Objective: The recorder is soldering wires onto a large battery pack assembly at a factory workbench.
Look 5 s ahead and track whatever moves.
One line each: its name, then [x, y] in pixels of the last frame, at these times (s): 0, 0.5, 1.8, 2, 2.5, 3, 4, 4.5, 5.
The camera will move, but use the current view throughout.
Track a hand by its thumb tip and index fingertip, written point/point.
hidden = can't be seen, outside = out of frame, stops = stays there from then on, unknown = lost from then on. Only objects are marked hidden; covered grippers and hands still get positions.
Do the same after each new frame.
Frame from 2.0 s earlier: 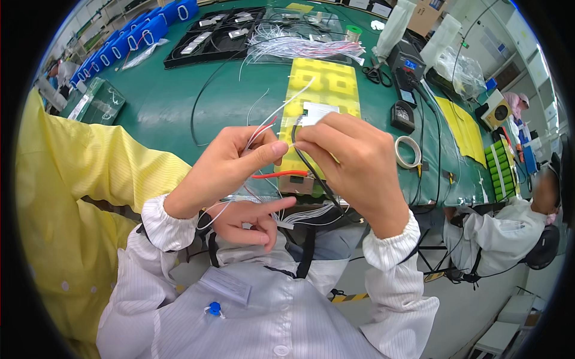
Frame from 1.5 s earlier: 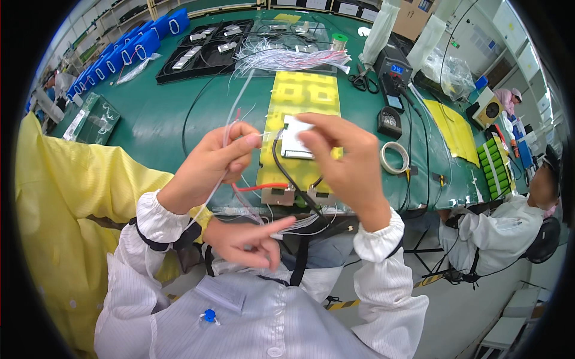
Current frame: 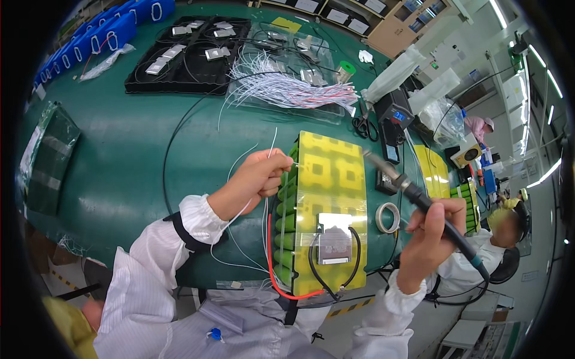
soldering iron with black handle: [422, 201] [361, 200] [382, 215] [460, 220] [351, 207] [346, 202] [335, 202] [341, 202] [340, 200]
harness of thin white and red wires: [254, 193] [254, 202] [252, 214] [252, 201] [252, 211] [255, 217] stops
left hand: [288, 160]/[280, 167] [289, 166]/[289, 172] [295, 165]/[295, 171] [283, 160]/[283, 164] [289, 163]/[289, 172] [293, 164]/[294, 172] stops
right hand: [435, 202]/[435, 200] [365, 195]/[371, 197] [379, 216]/[396, 209] [465, 217]/[464, 215] [331, 200]/[348, 198] [321, 196]/[337, 193] [314, 199]/[319, 190] [318, 195]/[328, 189] [314, 190]/[330, 186]

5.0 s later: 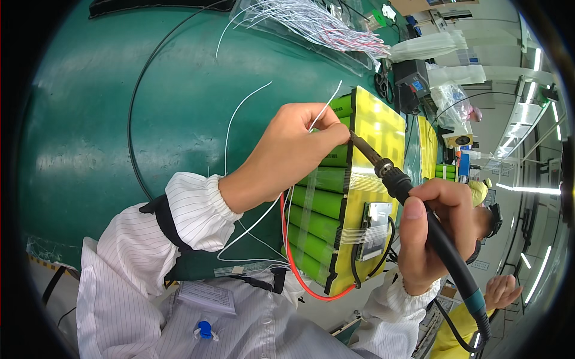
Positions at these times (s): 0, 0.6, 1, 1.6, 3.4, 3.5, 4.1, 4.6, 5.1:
soldering iron with black handle: [409, 199] [414, 202] [425, 204] [426, 210] [461, 222] [461, 222] [449, 251] [428, 303] [328, 313]
harness of thin white and red wires: [279, 197] [279, 198] [280, 198] [279, 198] [280, 193] [280, 192] [255, 192] [196, 262] outside
left hand: [347, 131]/[341, 141] [346, 130]/[339, 140] [345, 131]/[341, 140] [344, 131]/[341, 141] [341, 131]/[338, 139] [341, 131]/[337, 139] [268, 112]/[274, 134] [147, 205]/[159, 219] [219, 352]/outside
right hand: [405, 195]/[420, 193] [414, 200]/[427, 197] [432, 207]/[440, 201] [434, 212]/[445, 206] [488, 241]/[480, 228] [488, 241]/[480, 229] [474, 276]/[467, 255] [399, 342]/[405, 320] [283, 338]/[319, 345]

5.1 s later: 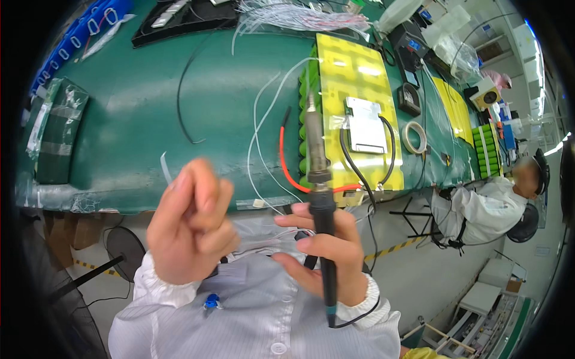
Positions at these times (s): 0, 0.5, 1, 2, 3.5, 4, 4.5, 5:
soldering iron with black handle: [322, 208] [318, 187] [396, 127] [392, 112] [367, 133] [349, 124] [345, 123] [343, 122]
harness of thin white and red wires: [235, 226] [237, 175] [291, 190] [296, 136] [284, 137] stops
left hand: [182, 169]/[197, 207] [172, 169]/[218, 121] [287, 203]/[298, 194] [312, 134]/[316, 138] [309, 103]/[317, 112] stops
right hand: [281, 254]/[306, 241] [270, 210]/[300, 206] [312, 182]/[382, 152] [328, 141]/[376, 117] [361, 133]/[387, 134] [341, 128]/[373, 121] [334, 129]/[365, 121] [330, 130]/[361, 122]

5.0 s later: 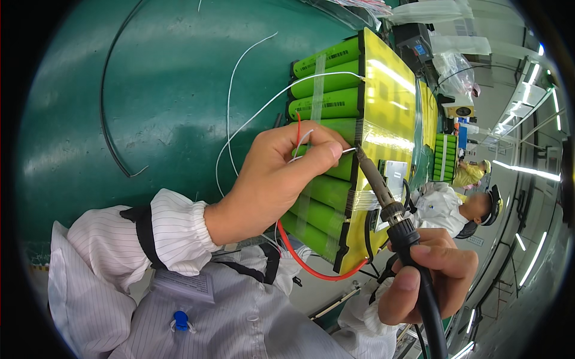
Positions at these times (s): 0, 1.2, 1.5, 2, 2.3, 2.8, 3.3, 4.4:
soldering iron with black handle: [407, 244] [405, 244] [404, 244] [407, 243] [448, 251] [457, 254] [452, 262] [424, 294]
harness of thin white and red wires: [286, 181] [286, 182] [285, 182] [286, 181] [288, 181] [286, 182] [285, 181] [240, 273]
left hand: [333, 148]/[339, 156] [333, 149]/[337, 157] [335, 150]/[337, 158] [336, 149]/[337, 157] [337, 150]/[338, 156] [334, 147]/[337, 155] [334, 146]/[334, 155] [218, 257]/[224, 260]
right hand: [399, 266]/[424, 247] [396, 265]/[423, 248] [397, 266]/[422, 248] [404, 273]/[430, 248] [455, 288]/[466, 260] [460, 291]/[472, 266] [458, 292]/[466, 269] [411, 329]/[428, 299]

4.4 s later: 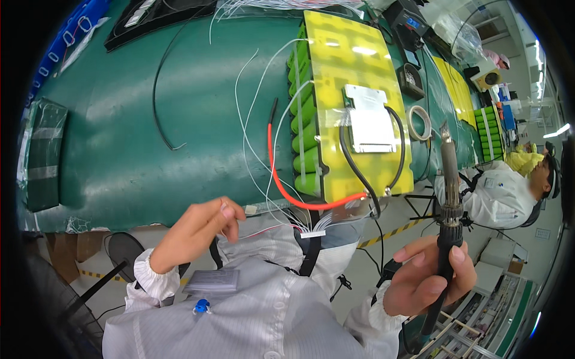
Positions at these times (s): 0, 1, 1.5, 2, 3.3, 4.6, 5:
soldering iron with black handle: [450, 235] [392, 259] [318, 206] [356, 236] [371, 231] [346, 217] [339, 215]
harness of thin white and red wires: [252, 232] [274, 201] [261, 198] [289, 209] [300, 238] [303, 220] [300, 219]
left hand: [229, 208]/[240, 220] [224, 137]/[240, 154] [247, 132]/[266, 146] [256, 183]/[260, 163] [272, 235]/[281, 234] [292, 213]/[288, 219] [288, 204]/[277, 217]
right hand: [439, 296]/[459, 245] [313, 259]/[366, 283] [274, 229]/[286, 228] [311, 247]/[339, 253] [318, 259]/[375, 258] [332, 251]/[341, 240] [329, 254]/[332, 244]

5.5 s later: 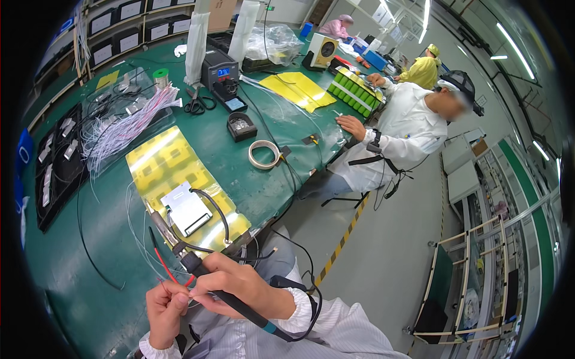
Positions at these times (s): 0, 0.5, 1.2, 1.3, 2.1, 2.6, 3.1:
soldering iron with black handle: [198, 269] [197, 275] [180, 273] [177, 271] [247, 252] [252, 252] [216, 274]
harness of thin white and red wires: [187, 296] [187, 294] [167, 283] [167, 281] [174, 278] [167, 272] [167, 269]
left hand: [182, 294]/[186, 299] [183, 293]/[183, 294] [174, 282]/[177, 282] [174, 281]/[175, 281] [164, 262]/[166, 265] [160, 250]/[163, 258] [164, 247]/[171, 249]
right hand: [201, 298]/[199, 286] [203, 298]/[196, 291] [195, 295]/[178, 285] [195, 295]/[180, 285] [236, 281]/[247, 262] [252, 269]/[266, 242] [217, 284]/[228, 267]

